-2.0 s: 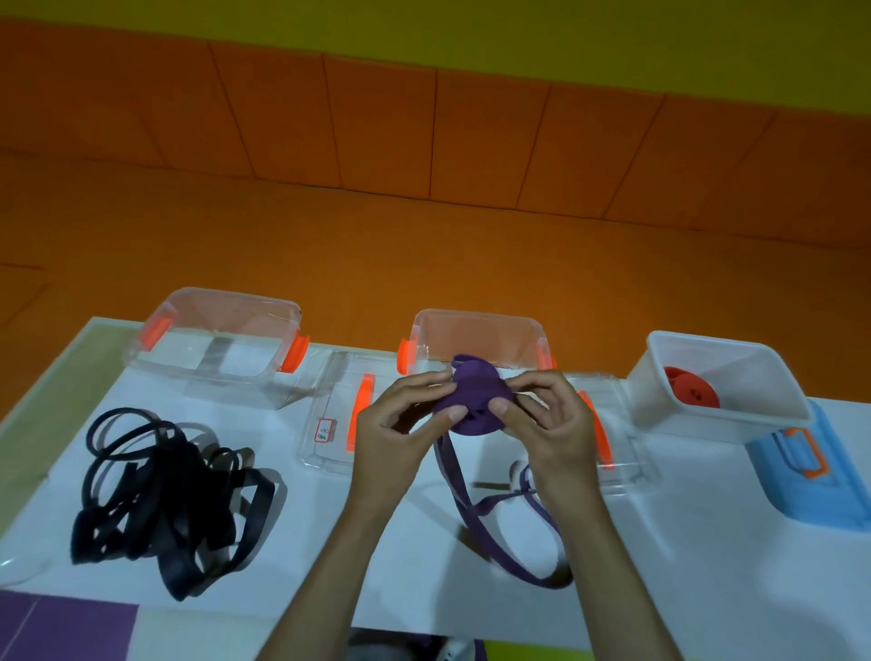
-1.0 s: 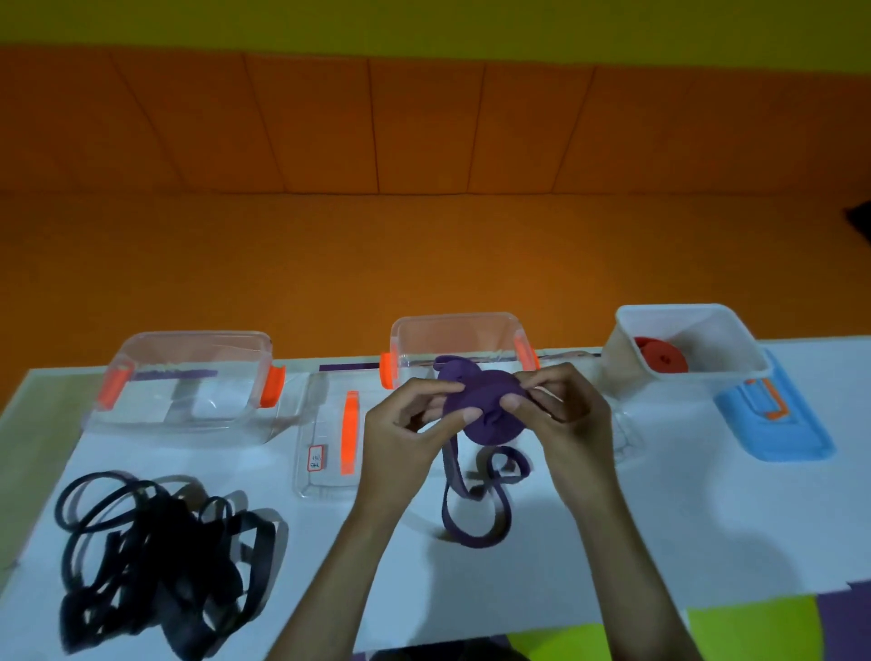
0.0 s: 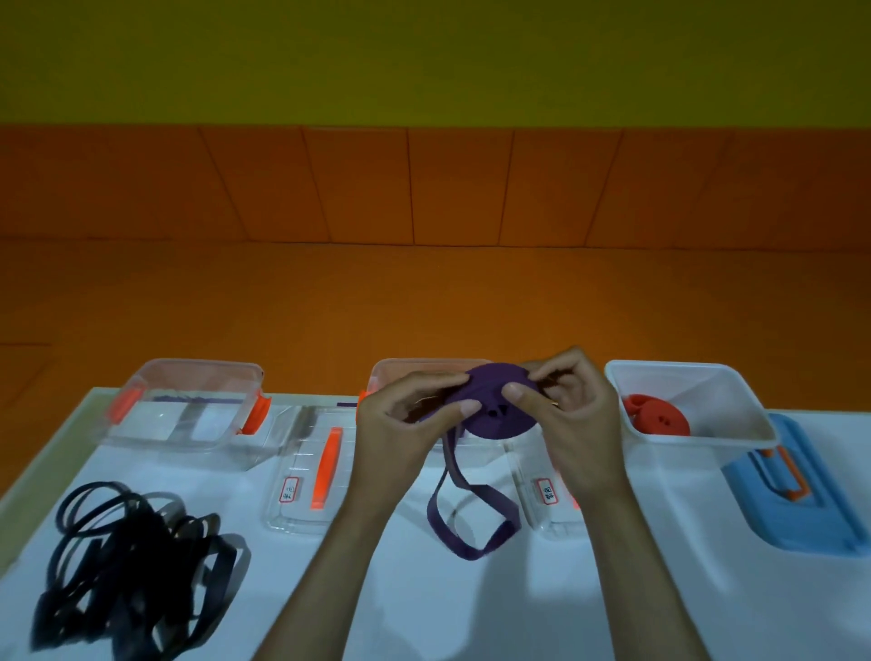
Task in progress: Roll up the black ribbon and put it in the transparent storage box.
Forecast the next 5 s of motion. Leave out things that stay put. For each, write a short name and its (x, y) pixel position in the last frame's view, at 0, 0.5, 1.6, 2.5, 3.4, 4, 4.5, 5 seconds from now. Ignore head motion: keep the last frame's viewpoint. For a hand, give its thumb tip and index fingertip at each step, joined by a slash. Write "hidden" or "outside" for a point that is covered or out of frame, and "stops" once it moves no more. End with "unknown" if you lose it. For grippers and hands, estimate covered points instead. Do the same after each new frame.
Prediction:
wide purple ribbon: (495, 401) (486, 402) (424, 430) (379, 474) (476, 430) (551, 445) (574, 440) (515, 435)
left hand: (473, 402)/(465, 369) (465, 405)/(460, 370) (403, 425)/(398, 395) (355, 469)/(361, 424) (417, 518)/(413, 515) (436, 527)/(439, 531) (358, 504)/(372, 511) (356, 504)/(361, 505)
right hand: (506, 380)/(529, 370) (494, 381)/(504, 363) (414, 418)/(434, 385) (379, 448)/(390, 430) (483, 405)/(495, 391) (547, 408)/(553, 400) (587, 409)/(590, 403) (525, 411)/(526, 402)

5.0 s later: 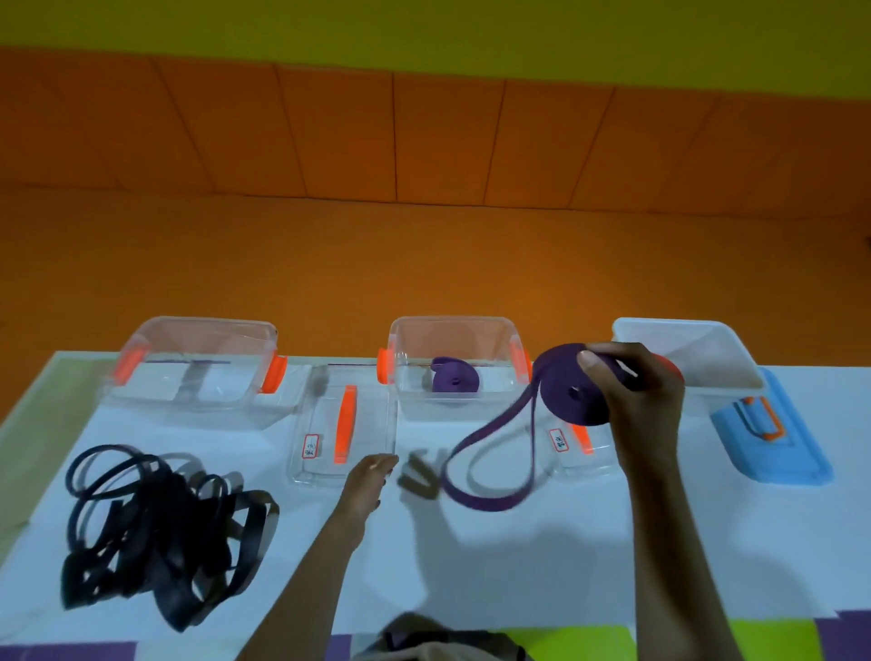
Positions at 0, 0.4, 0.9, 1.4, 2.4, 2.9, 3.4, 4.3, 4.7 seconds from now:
wide purple ribbon: (574, 384) (550, 391) (520, 381) (514, 390) (535, 385) (531, 380) (510, 380) (511, 381) (497, 395)
left hand: (394, 456)/(396, 457) (509, 392)/(503, 359) (493, 372)/(492, 344) (499, 380)/(486, 357) (523, 375)/(522, 347) (512, 376)/(513, 345) (499, 370)/(493, 342) (487, 377)/(475, 353) (471, 376)/(464, 364)
right hand: (584, 361)/(586, 353) (541, 371)/(552, 359) (526, 354)/(538, 348) (517, 362)/(543, 357) (549, 360)/(569, 362) (539, 350)/(551, 338) (511, 368)/(530, 353) (507, 358)/(522, 328) (500, 364)/(513, 351)

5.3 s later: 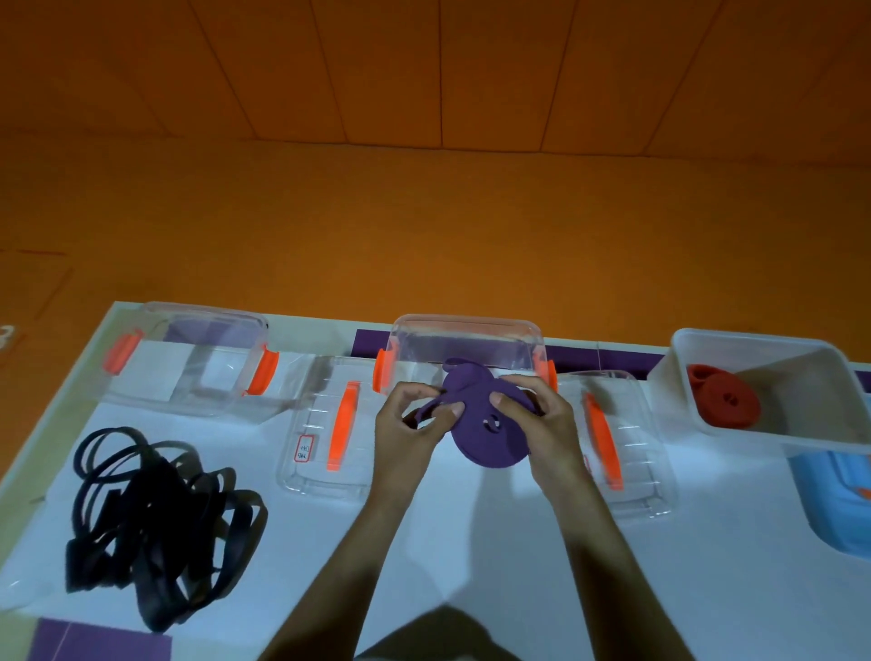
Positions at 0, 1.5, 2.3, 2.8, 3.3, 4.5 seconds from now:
wide purple ribbon: (491, 424) (469, 384) stops
wide black ribbon: (166, 534) (166, 534) (166, 534) (166, 534) (156, 540) (27, 440)
left hand: (458, 406)/(442, 395) (459, 364)/(448, 356) (371, 396)/(380, 384) (148, 489)/(163, 489) (123, 553)/(132, 514) (30, 462)/(15, 426)
right hand: (489, 398)/(501, 379) (486, 392)/(491, 400) (412, 401)/(414, 392) (244, 530)/(261, 510) (180, 567)/(203, 546) (34, 443)/(19, 408)

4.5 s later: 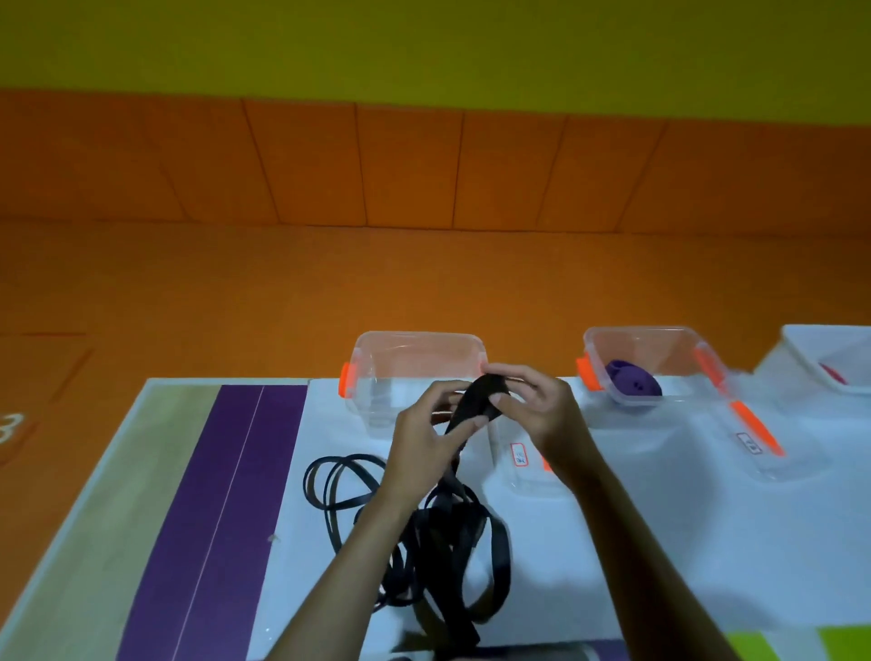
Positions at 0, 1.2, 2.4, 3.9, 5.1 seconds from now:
left hand: (486, 416)/(474, 385) (466, 397)/(459, 389) (469, 394)/(469, 372) (461, 413)/(454, 404) (468, 403)/(463, 380)
right hand: (493, 397)/(484, 367) (485, 392)/(484, 379) (478, 390)/(489, 380) (473, 414)/(482, 405) (488, 391)/(493, 380)

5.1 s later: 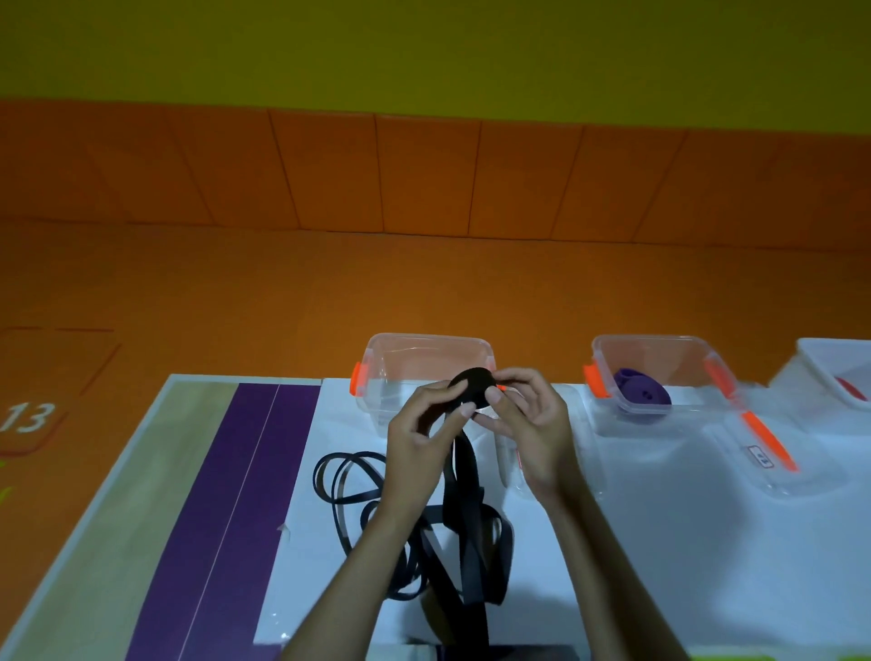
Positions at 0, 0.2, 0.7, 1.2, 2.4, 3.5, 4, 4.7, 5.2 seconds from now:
wide black ribbon: (472, 387) (471, 394) (456, 401) (454, 392) (456, 390) (453, 386) (461, 383) (447, 409) (453, 407)
left hand: (469, 400)/(465, 378) (464, 394)/(465, 371) (451, 400)/(445, 382) (450, 406)/(445, 388) (452, 398)/(449, 377) (444, 383)/(435, 367) (451, 393)/(439, 374) (440, 412)/(430, 392) (442, 417)/(431, 389)
right hand: (489, 390)/(494, 380) (478, 397)/(495, 402) (462, 398)/(478, 401) (465, 390)/(475, 378) (465, 389)/(480, 384) (462, 389)/(478, 380) (468, 384)/(490, 381) (461, 407)/(476, 406) (455, 398)/(470, 385)

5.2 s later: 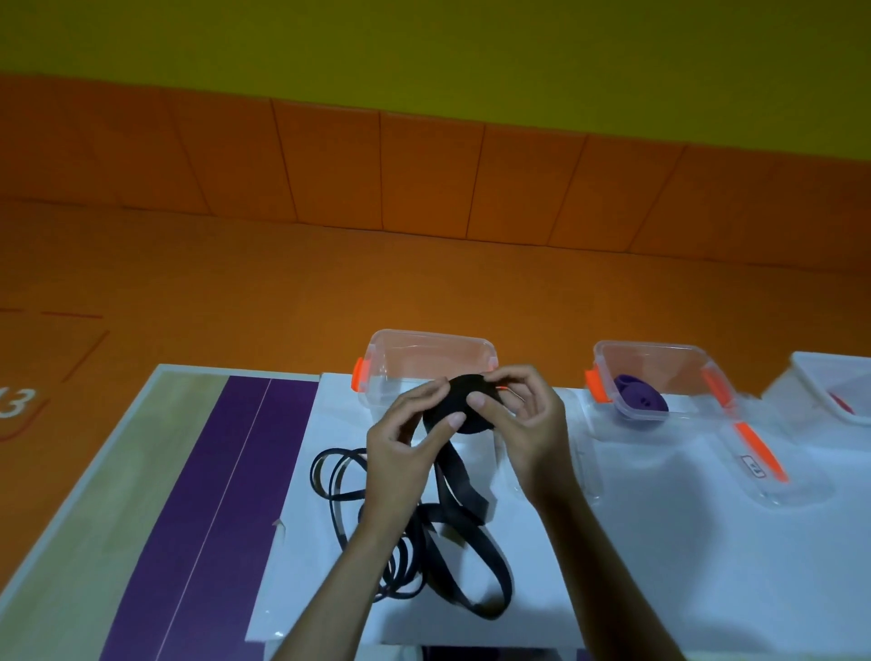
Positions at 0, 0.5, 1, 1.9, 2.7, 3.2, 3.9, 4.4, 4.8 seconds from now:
wide black ribbon: (470, 403) (468, 402) (470, 400) (460, 387) (465, 391) (478, 377) (488, 402) stops
left hand: (458, 413)/(447, 384) (456, 409)/(448, 381) (458, 401)/(449, 380) (448, 394)/(442, 366) (453, 394)/(439, 366) (463, 391)/(448, 355) (479, 404)/(457, 363) (476, 399)/(460, 370) (473, 405)/(469, 385)
right hand: (472, 394)/(487, 381) (473, 398)/(487, 392) (473, 396)/(495, 386) (472, 382)/(491, 383) (474, 385)/(489, 376) (494, 369)/(510, 375) (497, 390)/(509, 380) (502, 392)/(521, 379) (498, 393)/(514, 383)

